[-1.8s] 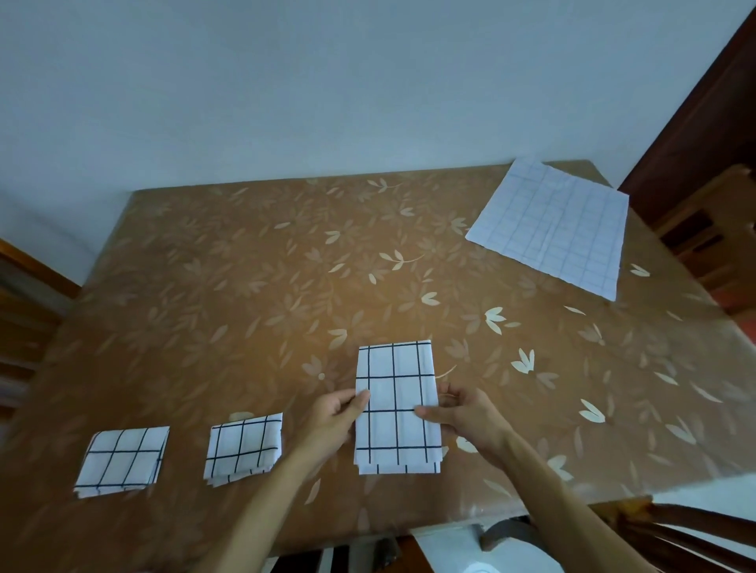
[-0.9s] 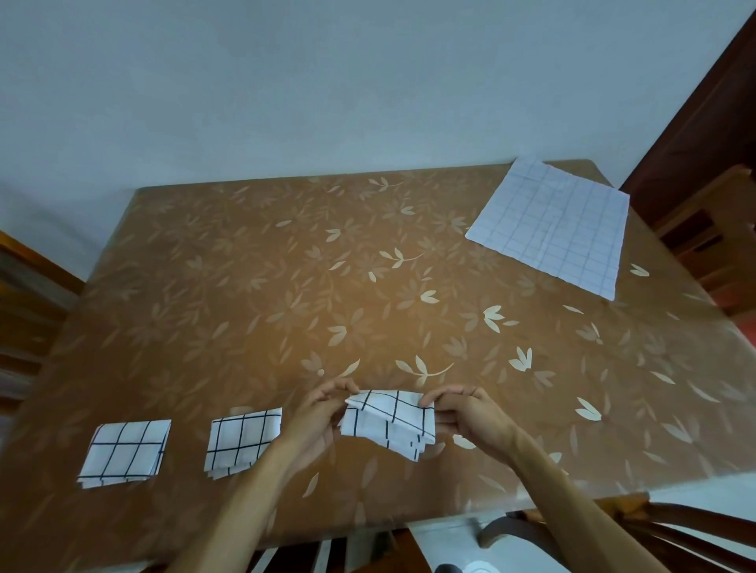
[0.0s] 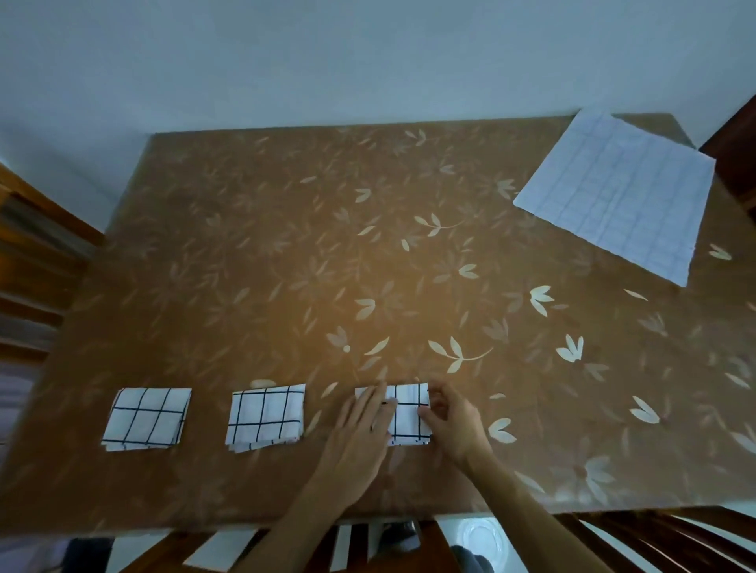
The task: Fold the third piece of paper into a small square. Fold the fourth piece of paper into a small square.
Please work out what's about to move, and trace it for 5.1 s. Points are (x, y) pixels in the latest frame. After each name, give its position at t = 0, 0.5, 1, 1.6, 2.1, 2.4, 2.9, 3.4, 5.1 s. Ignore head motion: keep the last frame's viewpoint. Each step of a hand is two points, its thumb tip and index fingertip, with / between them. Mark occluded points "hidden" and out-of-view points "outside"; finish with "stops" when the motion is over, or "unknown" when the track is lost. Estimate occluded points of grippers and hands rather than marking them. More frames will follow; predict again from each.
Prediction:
left hand: (390, 437)/(394, 401) (387, 433)/(384, 397) (388, 434)/(386, 394) (393, 418)/(396, 401) (520, 436)/(519, 442) (696, 507)/(697, 512) outside outside outside
right hand: (424, 411)/(423, 389) (395, 432)/(406, 394) (397, 433)/(409, 393) (435, 422)/(422, 405) (621, 477)/(598, 465) outside outside outside outside

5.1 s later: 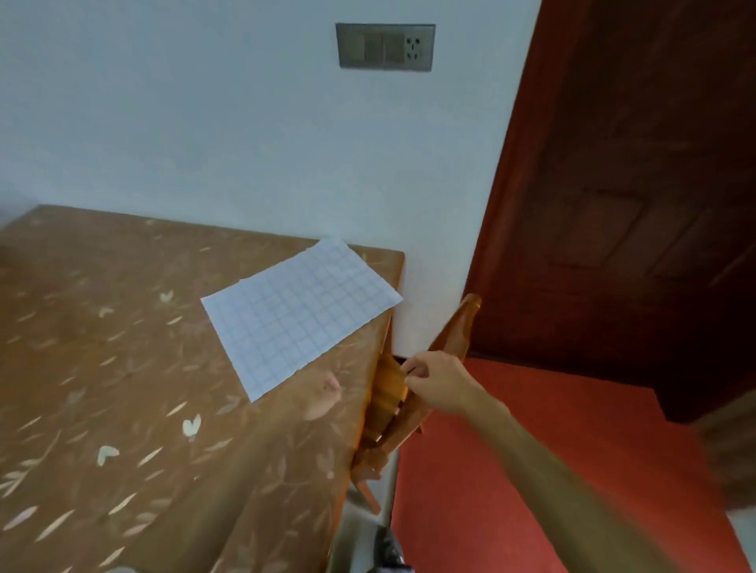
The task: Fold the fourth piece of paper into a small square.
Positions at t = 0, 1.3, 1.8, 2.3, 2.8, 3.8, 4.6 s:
white grid-patterned paper: (298, 313) (305, 313) (279, 331) (260, 396) (242, 442) (246, 429) (239, 437)
left hand: (318, 372)/(306, 377) (341, 353)/(336, 353) (342, 362)/(325, 342) (256, 473)/(253, 475) (213, 505)/(217, 499) (161, 450)/(128, 441) (223, 449)/(196, 437)
right hand: (413, 379)/(401, 371) (384, 299)/(384, 298) (330, 345)/(328, 340) (312, 414)/(293, 379) (314, 427)/(313, 421) (272, 358)/(276, 342) (249, 429)/(243, 401)

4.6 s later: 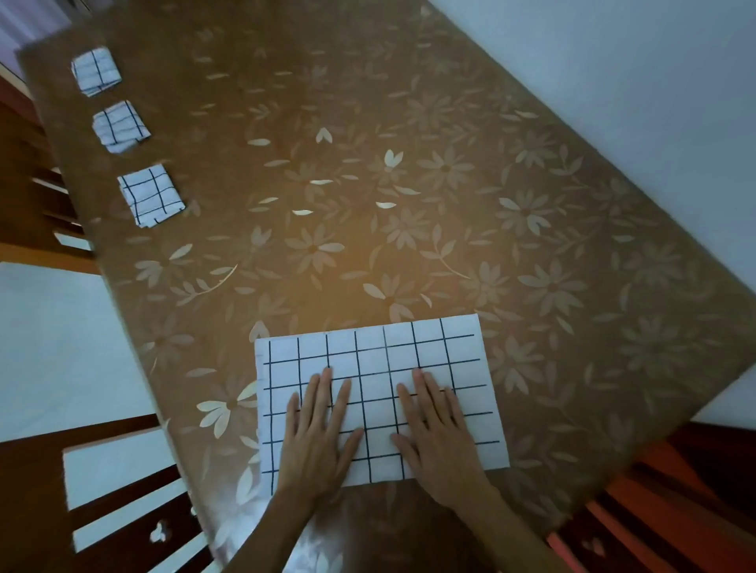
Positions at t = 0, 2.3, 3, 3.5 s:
white grid-patterned paper: (378, 402) (297, 545) (291, 496) (294, 492)
left hand: (359, 428)/(342, 383) outside (277, 527)/(264, 481) (273, 535)/(278, 494)
right hand: (396, 431)/(407, 385) outside/(399, 518) (318, 532)/(336, 472) (360, 554)/(379, 503)

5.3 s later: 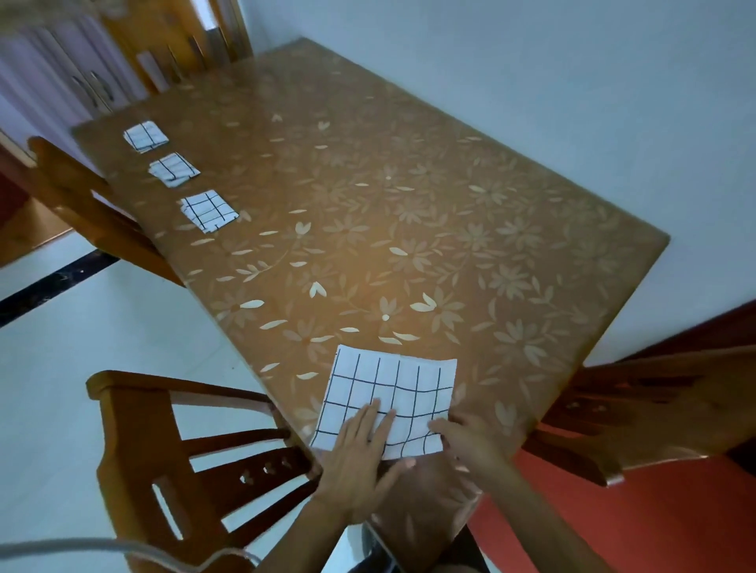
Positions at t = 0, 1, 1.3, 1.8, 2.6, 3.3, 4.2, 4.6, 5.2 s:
white grid-patterned paper: (387, 402) (452, 369) (462, 349) (449, 361) (426, 409) (411, 432) (410, 440) (413, 457) (412, 465)
left hand: (411, 458)/(395, 405) (380, 377)/(413, 366) (397, 391)/(429, 355) (406, 360)/(435, 355) (406, 403)/(398, 403) (401, 475)/(396, 441) (389, 431)/(378, 411) (384, 441)/(389, 435) (370, 439)/(382, 434)
right hand: (433, 428)/(430, 431) (534, 331)/(509, 337) (499, 350)/(476, 348) (458, 364)/(443, 357) (447, 412)/(452, 394) (430, 464)/(430, 437) (427, 439)/(434, 418) (440, 443)/(442, 434) (447, 447)/(435, 444)

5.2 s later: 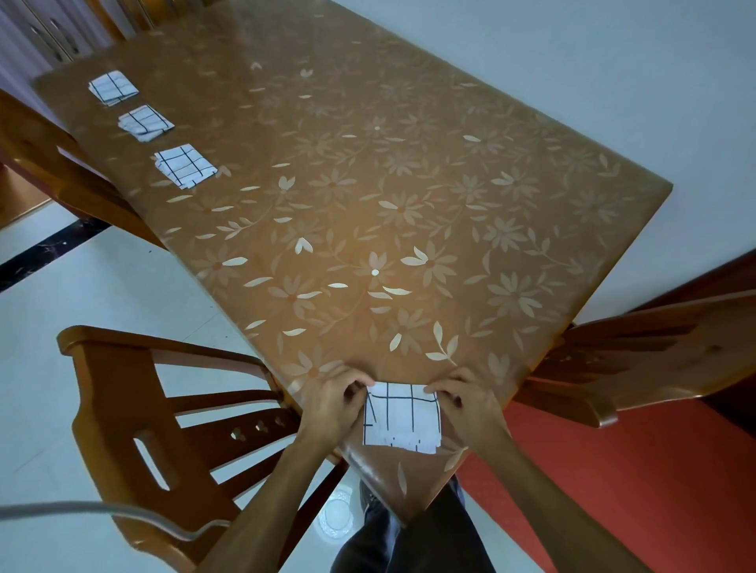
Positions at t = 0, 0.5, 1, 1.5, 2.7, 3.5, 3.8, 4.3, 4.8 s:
white grid-patterned paper: (403, 416) (403, 413) (396, 388) (391, 403) outside outside outside (27, 129) (141, 166)
left hand: (360, 391)/(372, 386) (378, 383)/(373, 371) (372, 371)/(371, 371) (367, 344)/(362, 367) outside outside outside outside/(10, 109) (122, 143)/(115, 154)
right hand: (439, 397)/(426, 395) (435, 397)/(428, 383) (407, 372)/(410, 362) (401, 366)/(403, 366) outside outside outside (40, 119)/(53, 117) (153, 190)/(158, 203)

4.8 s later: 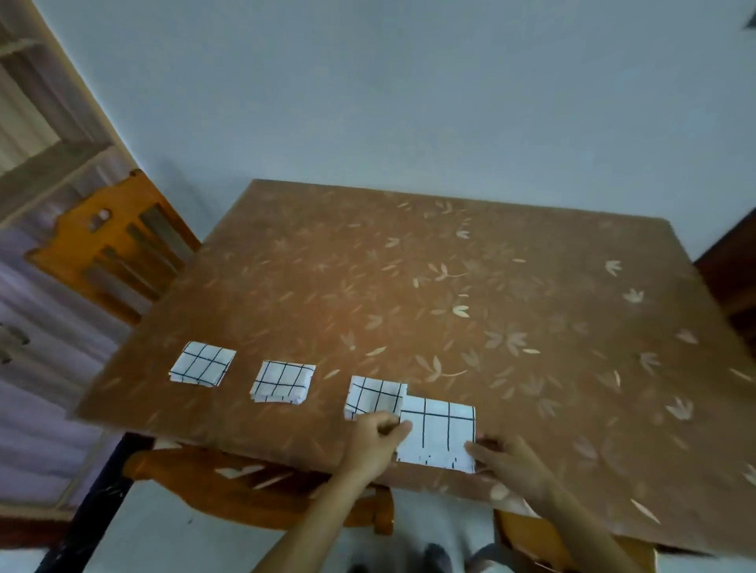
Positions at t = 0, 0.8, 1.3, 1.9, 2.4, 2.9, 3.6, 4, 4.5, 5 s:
white grid-patterned paper: (202, 364) (202, 364) (202, 364) (202, 364) (202, 364) (202, 364) (202, 364) (202, 364) (197, 363) (245, 380)
white grid-patterned paper: (282, 382) (282, 382) (282, 382) (282, 382) (282, 382) (282, 382) (317, 394) (314, 393) stops
white grid-patterned paper: (436, 434) (440, 411) stops
left hand: (407, 423)/(398, 439) (431, 442)/(437, 429) (416, 437)/(428, 410) (390, 404)/(387, 373) (360, 441)/(365, 408) (338, 402)/(345, 380) (295, 423)/(303, 394) (297, 408)/(305, 391) (241, 364)/(244, 348) (231, 374)/(232, 375)
right hand: (469, 450)/(471, 459) (433, 444)/(446, 406) (455, 418)/(460, 406) (391, 421)/(393, 406) (382, 409)/(394, 397) (353, 423)/(365, 399) (308, 438)/(325, 406) (296, 420)/(323, 399) (274, 390)/(282, 384) (237, 393)/(255, 362)

